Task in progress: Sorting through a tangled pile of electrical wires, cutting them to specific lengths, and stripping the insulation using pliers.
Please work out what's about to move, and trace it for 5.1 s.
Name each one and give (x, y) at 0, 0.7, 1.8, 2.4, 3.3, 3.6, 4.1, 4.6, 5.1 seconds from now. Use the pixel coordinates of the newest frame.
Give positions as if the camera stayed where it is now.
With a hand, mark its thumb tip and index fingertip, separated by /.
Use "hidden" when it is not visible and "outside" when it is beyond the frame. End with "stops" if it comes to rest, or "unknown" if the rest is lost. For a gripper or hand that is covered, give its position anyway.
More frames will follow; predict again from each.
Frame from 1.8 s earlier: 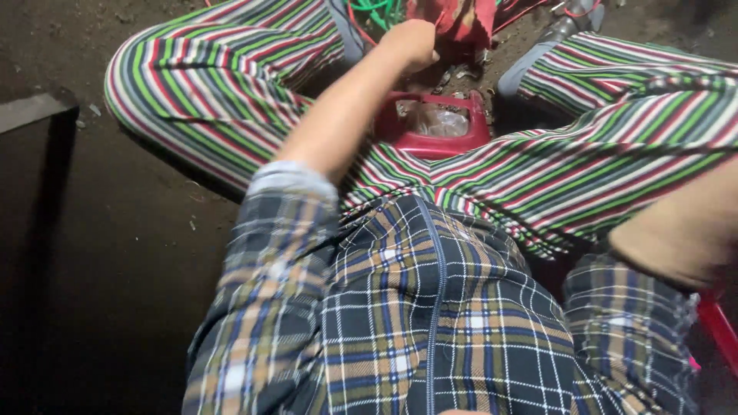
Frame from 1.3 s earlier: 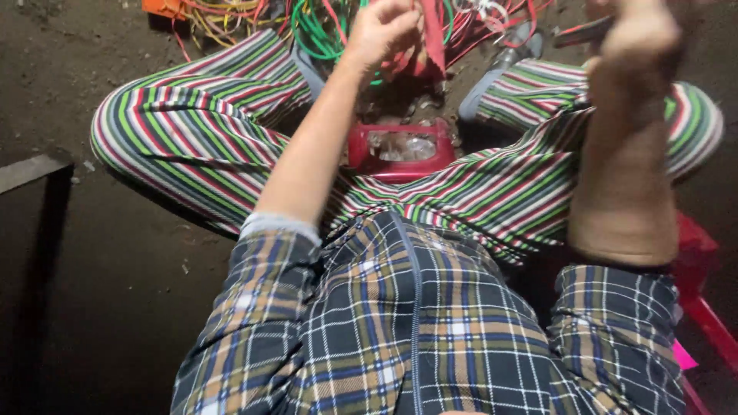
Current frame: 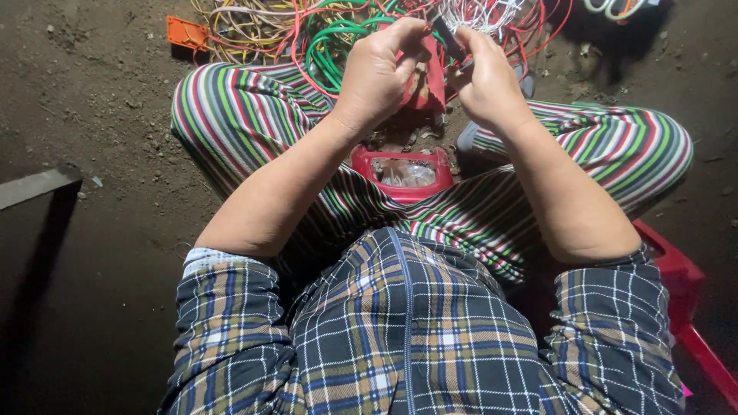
pliers with red and black handles: (457, 48) (461, 42) (502, 18) (460, 45) (455, 30) outside (456, 40) (464, 39) (469, 12)
long red wire: (422, 30) (418, 30) (439, 37) (426, 28) (416, 6) (414, 35) (412, 19) (417, 19) (405, 14)
left hand: (413, 58)/(427, 24) (420, 43)/(424, 40) (430, 53)/(445, 42) (417, 37)/(426, 29) (416, 34)/(422, 22) (415, 57)/(422, 47) (403, 34)/(412, 23) (417, 34)/(424, 29) (408, 31)/(415, 28)
right hand: (456, 73)/(461, 32) (483, 59)/(475, 10) (515, 32)/(506, 6) (474, 72)/(465, 29) (481, 27)/outside outside (473, 67)/(463, 13) (486, 51)/(482, 4) outside

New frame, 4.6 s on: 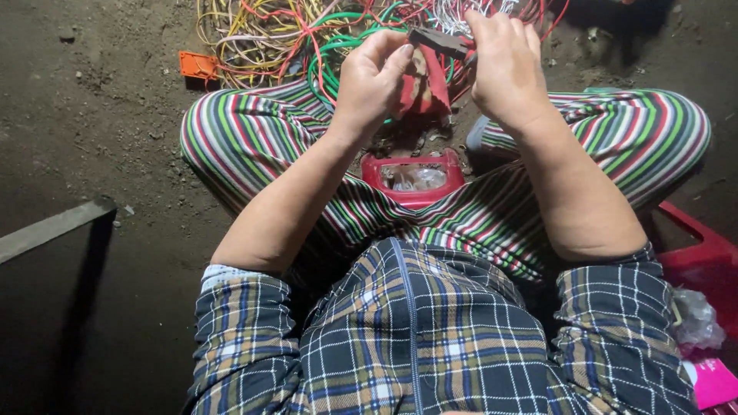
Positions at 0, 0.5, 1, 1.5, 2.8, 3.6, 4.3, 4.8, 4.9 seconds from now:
pliers with red and black handles: (457, 48) (458, 22) (445, 32) (447, 41) (463, 35) (433, 44) (429, 42) (433, 37) (436, 36)
long red wire: (406, 37) (394, 33) (394, 30) (379, 32) (383, 28) (372, 39) stops
left hand: (407, 52)/(414, 45) (398, 49)/(405, 45) (391, 43)/(394, 34) (379, 42)/(384, 41) (379, 44)/(386, 30) (364, 26)/(380, 43) (355, 22)/(371, 27) (356, 27)/(373, 31) (359, 30)/(375, 36)
right hand: (480, 57)/(470, 13) (487, 5)/outside (461, 69)/(447, 25) (453, 52)/(448, 2) (452, 58)/(449, 43) (466, 56)/(444, 2) (457, 60)/(433, 11) (461, 57)/(443, 5) (467, 49)/(453, 1)

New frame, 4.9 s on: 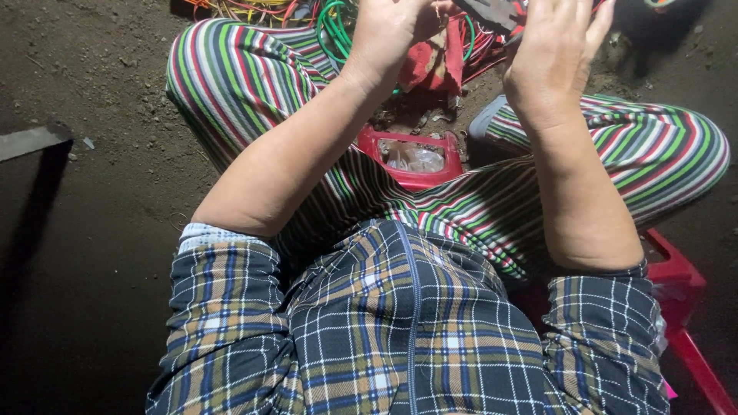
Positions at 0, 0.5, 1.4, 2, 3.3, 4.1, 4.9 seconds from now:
pliers with red and black handles: (504, 17) (507, 17) (487, 25) (508, 21) (542, 16) (481, 47) (482, 61)
long red wire: (444, 6) (447, 7) hidden hidden (474, 20) (453, 9) (463, 13)
left hand: outside/(447, 1) outside/(450, 0) outside outside/(431, 12) (461, 35)/(456, 43) (450, 15)/(457, 16) (444, 26)/(456, 19)
right hand: (533, 40)/outside (543, 22)/outside (505, 50)/outside (501, 40)/(502, 0) (522, 34)/(519, 25) (475, 81)/(468, 61) (470, 85)/(453, 53)

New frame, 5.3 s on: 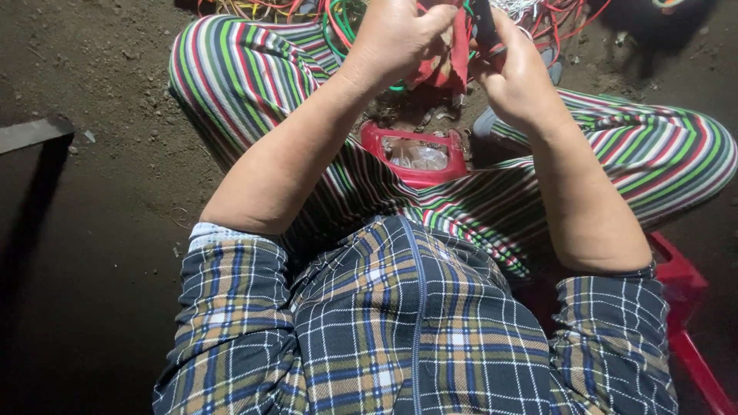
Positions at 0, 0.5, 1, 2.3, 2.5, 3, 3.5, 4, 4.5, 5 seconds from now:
pliers with red and black handles: (485, 32) (475, 39) (474, 56) (484, 48) (513, 30) (489, 31) (484, 43) (484, 52) (489, 45) (525, 53)
right hand: (485, 72)/(476, 6) (476, 73)/(476, 21) (466, 85)/(455, 63) (482, 79)/(475, 46) (505, 57)/(502, 9) (508, 44)/outside (489, 76)/(473, 8) (476, 83)/(467, 58) (478, 74)/(472, 43) (536, 47)/(504, 7)

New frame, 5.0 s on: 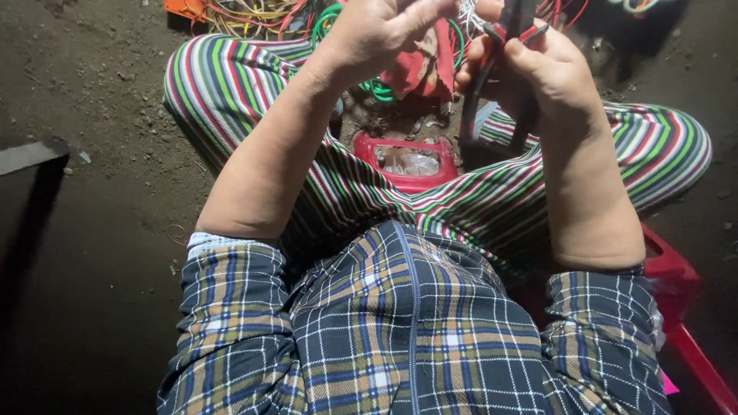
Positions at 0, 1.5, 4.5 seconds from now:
pliers with red and black handles: (505, 52) (488, 42) (490, 34)
left hand: (443, 7)/(447, 23) (434, 8)/(424, 13) unknown
right hand: (514, 46)/(483, 9) (477, 55)/(475, 31) (490, 54)/(499, 13)

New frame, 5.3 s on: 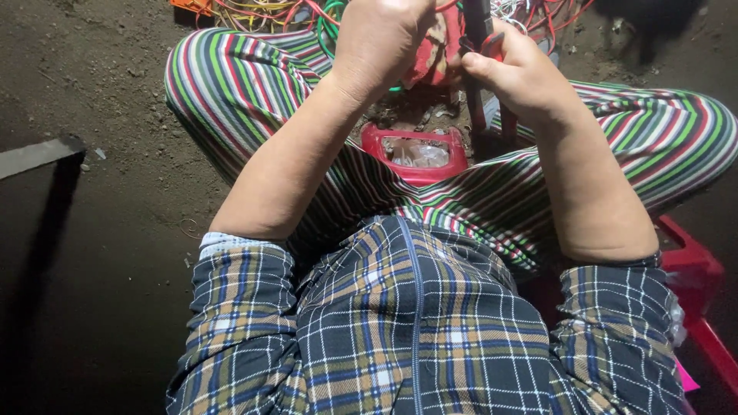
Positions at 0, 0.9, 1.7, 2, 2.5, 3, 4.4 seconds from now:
pliers with red and black handles: (483, 52) (490, 30) (477, 51) (463, 40) (483, 20) (455, 44) (474, 55)
left hand: (426, 14)/(427, 7) (424, 18)/(427, 33) outside (430, 5)/(440, 33) (428, 2)/(421, 12) (425, 19)/(425, 24) unknown
right hand: (469, 62)/(462, 45) (485, 56)/(489, 10) (467, 65)/(453, 41) (454, 70)/(457, 6) (492, 48)/(498, 3) (454, 74)/(443, 47) (468, 44)/(457, 44)

